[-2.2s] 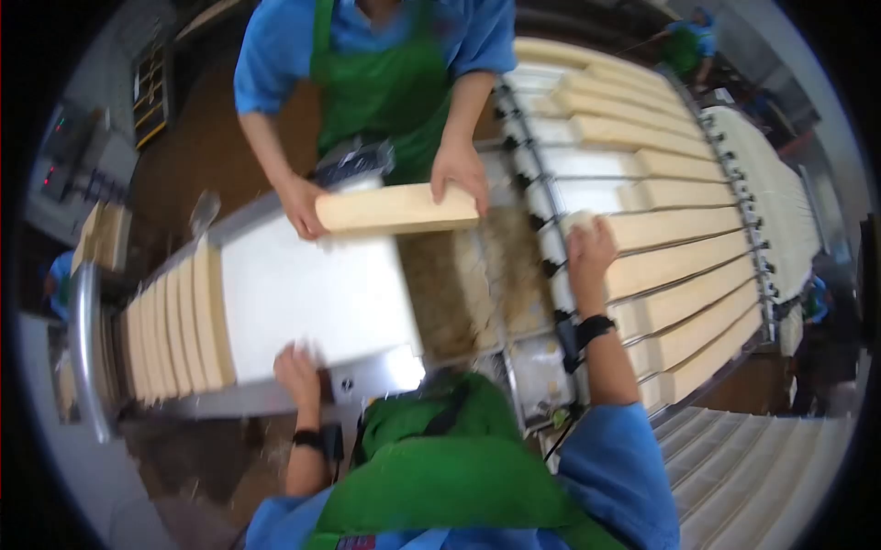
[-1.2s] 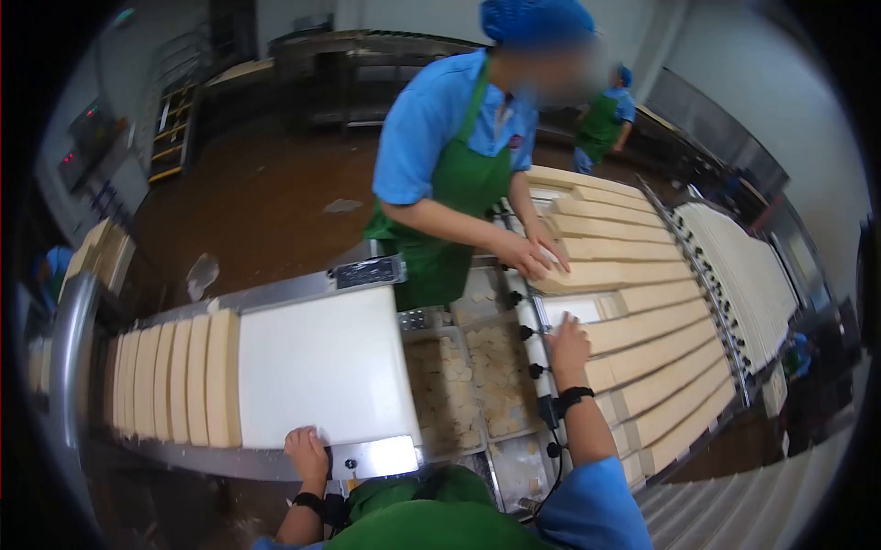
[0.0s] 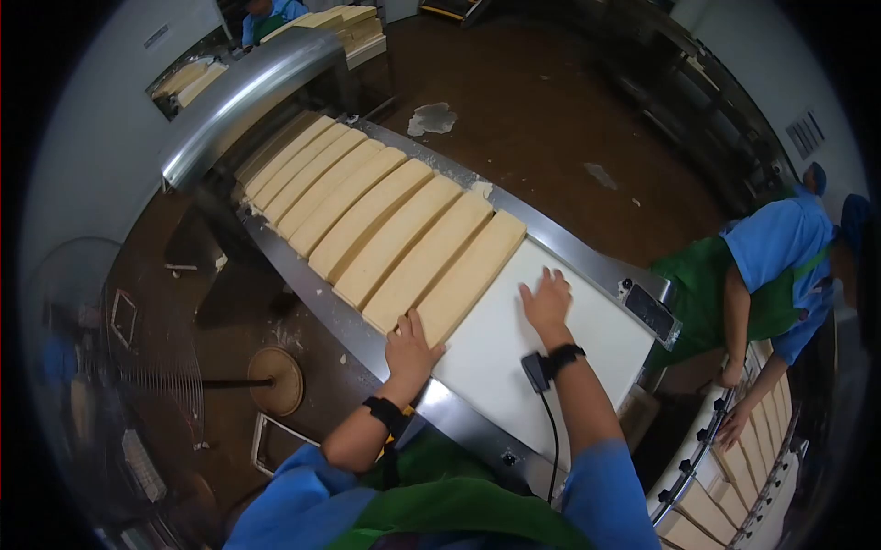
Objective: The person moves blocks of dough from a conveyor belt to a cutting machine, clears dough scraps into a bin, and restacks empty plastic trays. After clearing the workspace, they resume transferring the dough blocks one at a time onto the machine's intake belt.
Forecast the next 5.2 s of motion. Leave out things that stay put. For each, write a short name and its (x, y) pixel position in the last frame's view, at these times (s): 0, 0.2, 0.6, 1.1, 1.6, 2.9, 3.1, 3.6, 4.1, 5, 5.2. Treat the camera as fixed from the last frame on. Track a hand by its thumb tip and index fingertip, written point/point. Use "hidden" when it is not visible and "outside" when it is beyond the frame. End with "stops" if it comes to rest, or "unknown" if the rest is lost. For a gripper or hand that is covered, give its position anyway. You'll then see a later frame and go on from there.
long dough block: (468, 278) (464, 283) (525, 327) (650, 438) (706, 460) (726, 486) (717, 482) stops
small dough end scrap: hidden hidden hidden hidden (716, 451) (715, 463) (686, 471) hidden hidden hidden hidden
left hand: (442, 347)/(409, 309) (444, 351)/(412, 313) (473, 383)/(461, 336) (595, 444)/(614, 412) (705, 459)/(727, 442) (708, 465)/(720, 457) (683, 466)/(693, 461) (583, 438)/(590, 424) (570, 442)/(575, 421) (539, 439)/(549, 422) (469, 394)/(444, 369)
right hand: (524, 288)/(543, 268) (484, 234)/(509, 217) (560, 292)/(592, 289) (684, 439)/(696, 454) (725, 481)/(718, 484) (716, 466)/(726, 459) (710, 463)/(716, 456) (713, 457)/(725, 451) (710, 447)/(727, 450) (711, 448)/(720, 458) (710, 437)/(717, 444)

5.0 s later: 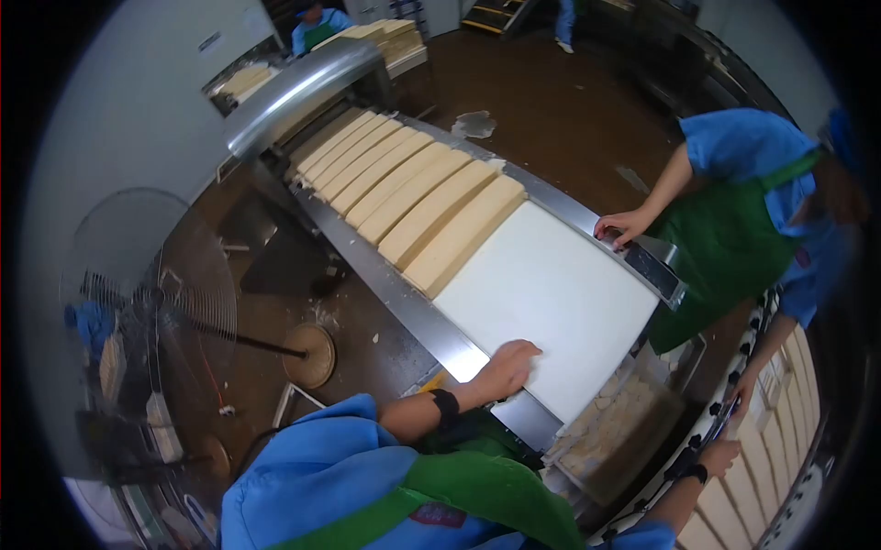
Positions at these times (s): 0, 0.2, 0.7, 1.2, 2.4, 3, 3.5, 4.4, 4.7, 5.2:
long dough block: (465, 236) (465, 236) (465, 229) (476, 239) outside outside outside outside outside outside
left hand: (526, 369)/(536, 350) (462, 317)/(441, 290) (436, 292)/(415, 255) (437, 300)/(422, 261) outside outside outside (575, 429)/(592, 423) (567, 429)/(573, 430) unknown
right hand: (727, 426)/(737, 441) (722, 405)/(732, 417) (514, 247)/(538, 230) (504, 204)/(534, 199) outside outside outside outside outside unknown

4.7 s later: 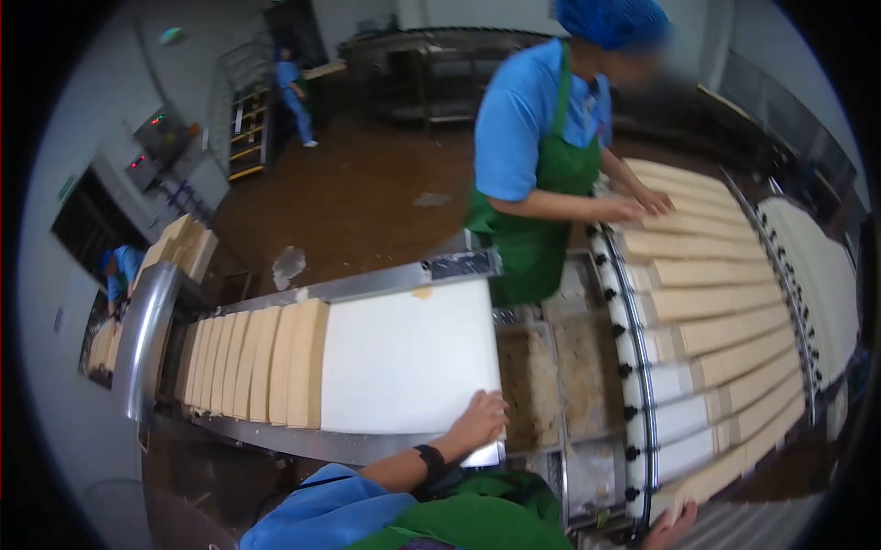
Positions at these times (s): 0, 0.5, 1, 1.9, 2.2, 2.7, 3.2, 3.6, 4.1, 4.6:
long dough block: (284, 364) (284, 364) (284, 364) (284, 364) (284, 364) (284, 364) (342, 356) (356, 357) (378, 374) (491, 374)

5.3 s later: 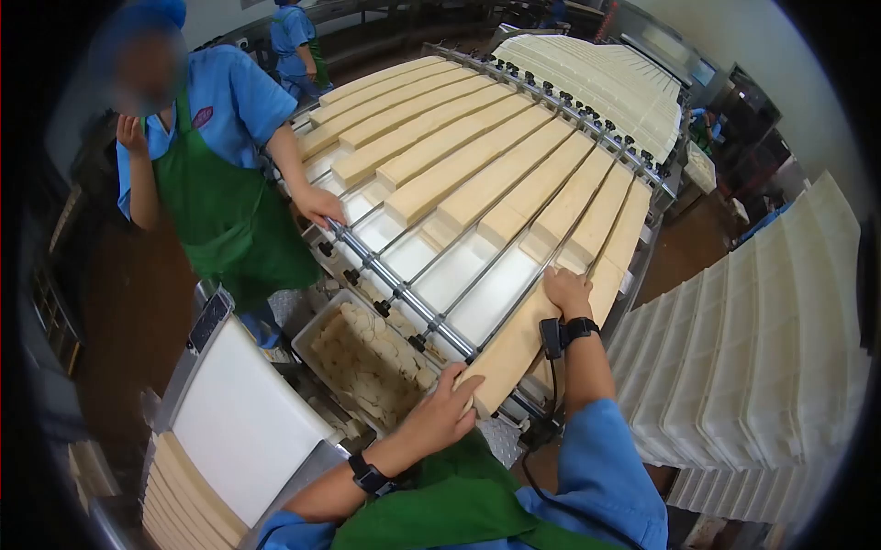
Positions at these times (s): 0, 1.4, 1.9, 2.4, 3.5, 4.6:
long dough block: (515, 346) hidden hidden hidden (533, 256) (533, 256)
long dough block: (201, 488) (201, 488) (200, 477) (211, 476) (475, 314) (516, 269)
small dough end scrap: hidden hidden hidden hidden (420, 372) (326, 397)
left hand: (472, 412)/(481, 378) (258, 462)/(230, 462) (246, 516)/(225, 523) (246, 513)/(224, 518) (435, 386)/(430, 345) (319, 416)/(312, 393)
right hand: (550, 272)/(561, 278) (323, 351)/(314, 322) (192, 447)/(179, 419) (175, 444)/(170, 416) (521, 242)/(535, 247) (439, 262)/(461, 232)

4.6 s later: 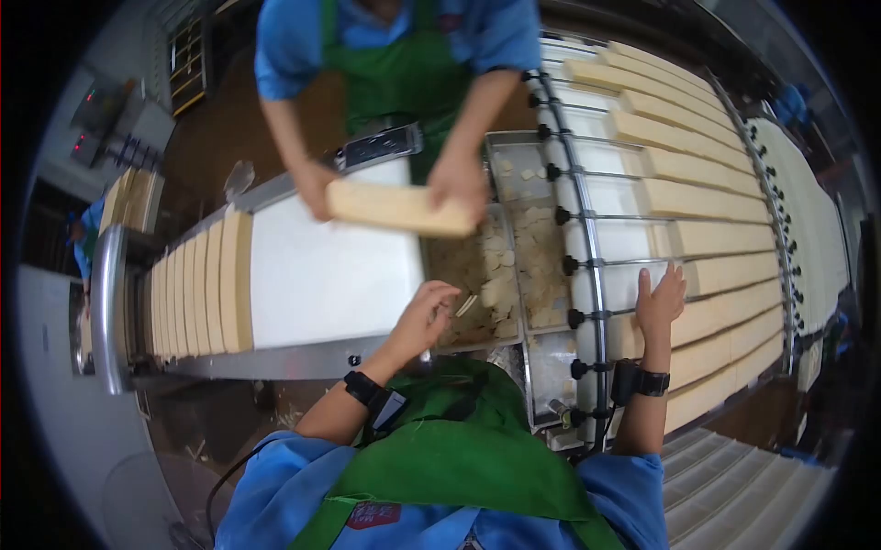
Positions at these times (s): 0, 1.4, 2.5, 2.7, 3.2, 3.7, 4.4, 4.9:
long dough block: (237, 280) (286, 268) (641, 285) (648, 282) (637, 281) (665, 283) stops
long dough block: (216, 287) (216, 287) (216, 287) (216, 287) (216, 287) (216, 287) (262, 278) (259, 278)
left hand: (443, 315)/(456, 291) (272, 328)/(246, 311) (597, 301)/(620, 280) (592, 293)/(616, 267) (440, 278)/(435, 244) (333, 300)/(323, 276) (262, 345)/(231, 345) (258, 332)/(232, 327)
right hand: (641, 272)/(671, 263) (260, 228)/(278, 195) (673, 275)/(694, 273) (624, 279)/(656, 263) (598, 289)/(632, 278) (616, 343)/(649, 326) (358, 273)/(357, 254) (228, 237)/(237, 211)

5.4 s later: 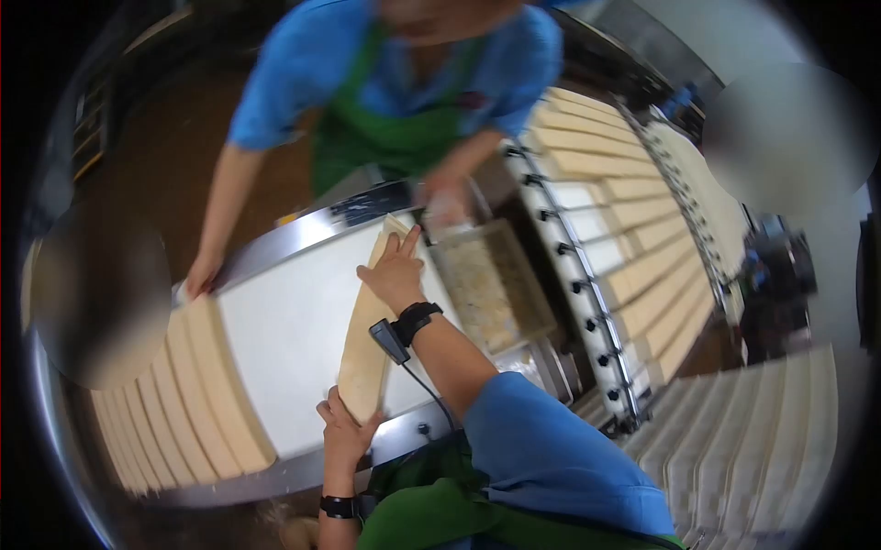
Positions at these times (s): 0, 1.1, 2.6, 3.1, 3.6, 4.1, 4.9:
long dough block: (372, 323) (565, 259) (602, 248) stops
long dough block: (194, 392) (194, 392) (194, 392) (236, 374) (252, 367) (380, 322) (562, 227)
left hand: (379, 417)/(337, 392) (591, 270)/(585, 239) (391, 378)/(369, 357) (279, 450)/(241, 464) (283, 435)/(239, 438) (383, 414)/(334, 391) (575, 242)/(572, 205)
right hand: (365, 274)/(398, 234) (632, 242)/(631, 246) (636, 353)/(654, 332) (349, 345)/(336, 323) (195, 335)/(200, 302) (368, 273)/(399, 242) (613, 219)/(616, 221)

